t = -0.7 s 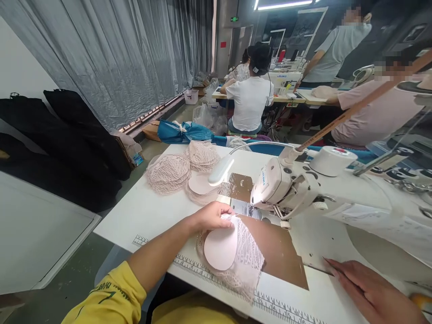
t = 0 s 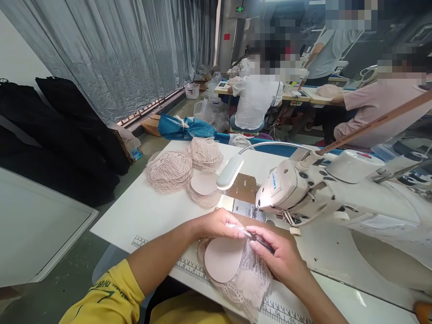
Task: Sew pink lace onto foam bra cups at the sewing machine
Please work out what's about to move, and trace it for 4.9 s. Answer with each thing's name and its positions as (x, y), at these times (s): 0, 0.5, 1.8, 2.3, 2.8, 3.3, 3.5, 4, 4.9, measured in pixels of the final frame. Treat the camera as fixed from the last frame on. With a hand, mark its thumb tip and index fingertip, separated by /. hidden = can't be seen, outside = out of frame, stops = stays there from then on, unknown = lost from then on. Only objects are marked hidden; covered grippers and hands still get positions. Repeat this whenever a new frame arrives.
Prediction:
foam bra cup with pink lace: (231, 264) (231, 265) (233, 265) (232, 265) (233, 266) (231, 268) (230, 268) (242, 272) (241, 280)
black thread snips: (259, 240) (257, 239) (260, 237) (258, 239) (252, 237) (253, 234) (250, 238) (260, 242) (266, 248)
left hand: (246, 239)/(250, 236) (250, 244)/(243, 247) (245, 241)/(246, 241) (245, 241)/(244, 241) (247, 243)/(235, 245) (248, 246)/(239, 246) (241, 248)/(237, 245) (233, 230)/(232, 229) (247, 243)/(237, 241)
right hand: (252, 240)/(244, 230) (249, 240)/(243, 238) (256, 236)/(248, 235) (253, 238)/(247, 239) (246, 236)/(241, 240) (245, 231)/(242, 233) (242, 236)/(241, 234) (242, 235)/(249, 246) (249, 240)/(246, 243)

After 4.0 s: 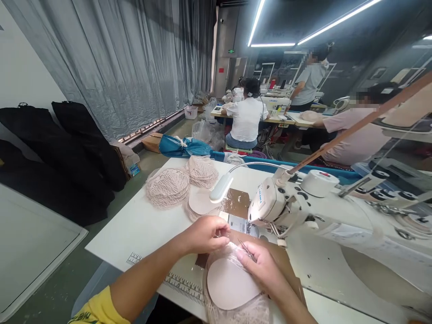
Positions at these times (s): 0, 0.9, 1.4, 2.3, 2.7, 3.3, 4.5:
foam bra cup with pink lace: (234, 283) (233, 290) (228, 282) (253, 300) stops
foam bra cup with pink lace: (202, 202) (202, 202) (206, 212) (210, 248) (212, 246) (214, 248) (215, 255)
black thread snips: (249, 253) (254, 258) (250, 252) (244, 244) (248, 246) (249, 248) (245, 237)
left hand: (226, 244)/(226, 243) (239, 256)/(231, 256) (216, 217)/(216, 211) (223, 231)/(218, 231) (218, 226)/(216, 225) (227, 242)/(231, 217) (229, 239)/(225, 243)
right hand: (235, 249)/(242, 261) (241, 254)/(239, 257) (240, 266)/(227, 255) (231, 242)/(228, 242) (238, 248)/(240, 254) (238, 248)/(245, 256) (245, 234)/(238, 230)

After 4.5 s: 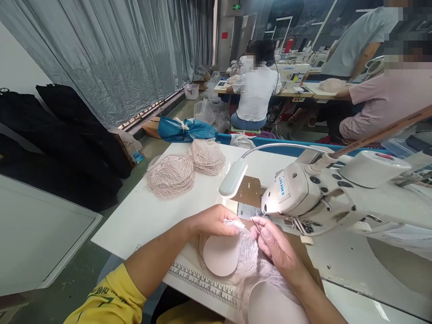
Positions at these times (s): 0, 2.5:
foam bra cup with pink lace: (270, 304) (213, 257)
foam bra cup with pink lace: (226, 253) (179, 215)
black thread snips: (259, 229) (243, 227)
left hand: (242, 234)/(236, 237) (177, 205)/(176, 203)
right hand: (260, 228)/(250, 221) (234, 225)/(229, 227)

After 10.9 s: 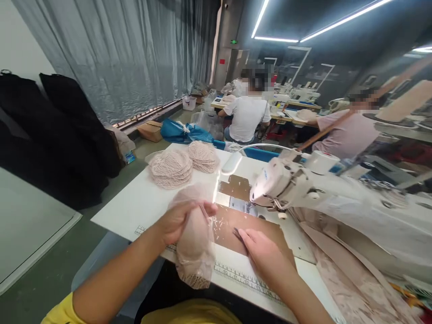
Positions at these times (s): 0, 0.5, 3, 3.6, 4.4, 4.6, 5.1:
black thread snips: (240, 238) hidden (301, 244) stops
pink lace side panel: (194, 207) (201, 200) (157, 218) stops
lace-covered foam bra cup: (195, 248) (198, 254) hidden (254, 290) (264, 269) (257, 273) (247, 261)
left hand: (202, 203)/(211, 204) (213, 236)/(217, 229) outside/(249, 284) (236, 306)/(243, 317) (206, 233)/(206, 205) (256, 277)/(258, 240) (248, 269)/(248, 262)

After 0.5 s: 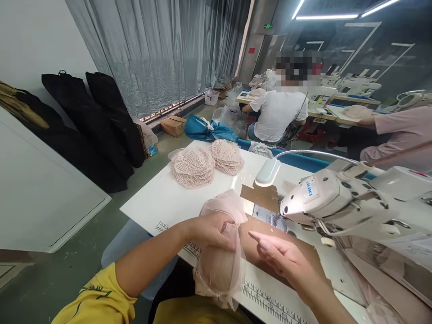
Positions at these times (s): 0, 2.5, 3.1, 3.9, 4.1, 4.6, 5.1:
pink lace side panel: (226, 207) (177, 216) stops
lace-covered foam bra cup: (220, 265) hidden outside (300, 303) (293, 308) (280, 290) (270, 262)
left hand: (239, 250)/(241, 241) outside/(280, 317) outside (229, 244)/(230, 212) (294, 317)/(294, 267) (283, 302)/(279, 290) (274, 292)/(276, 273)

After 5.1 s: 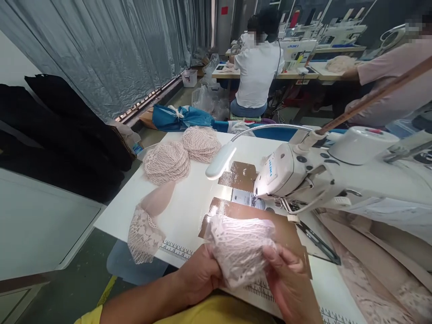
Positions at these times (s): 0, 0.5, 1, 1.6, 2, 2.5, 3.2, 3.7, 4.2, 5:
lace-covered foam bra cup: (240, 248) (235, 276) (234, 276) (239, 283) (238, 258) (227, 207) (228, 217) (232, 214) (232, 207) (227, 204)
left hand: (240, 278)/(246, 257) (231, 289)/(235, 250) (238, 272)/(235, 260) (248, 283)/(243, 268) (239, 237)/(228, 240) (247, 217)/(249, 224) (246, 219)/(252, 214) (252, 210)/(253, 208) (253, 208)/(255, 204) (239, 203)/(245, 193)
right hand: (261, 246)/(257, 251) (239, 272)/(236, 271) (244, 258)/(245, 269) (253, 257)/(255, 270) (259, 241)/(257, 246) (270, 225)/(260, 224) (272, 230)/(250, 217) (272, 221)/(254, 209) (272, 221)/(253, 208) (267, 218)/(256, 210)

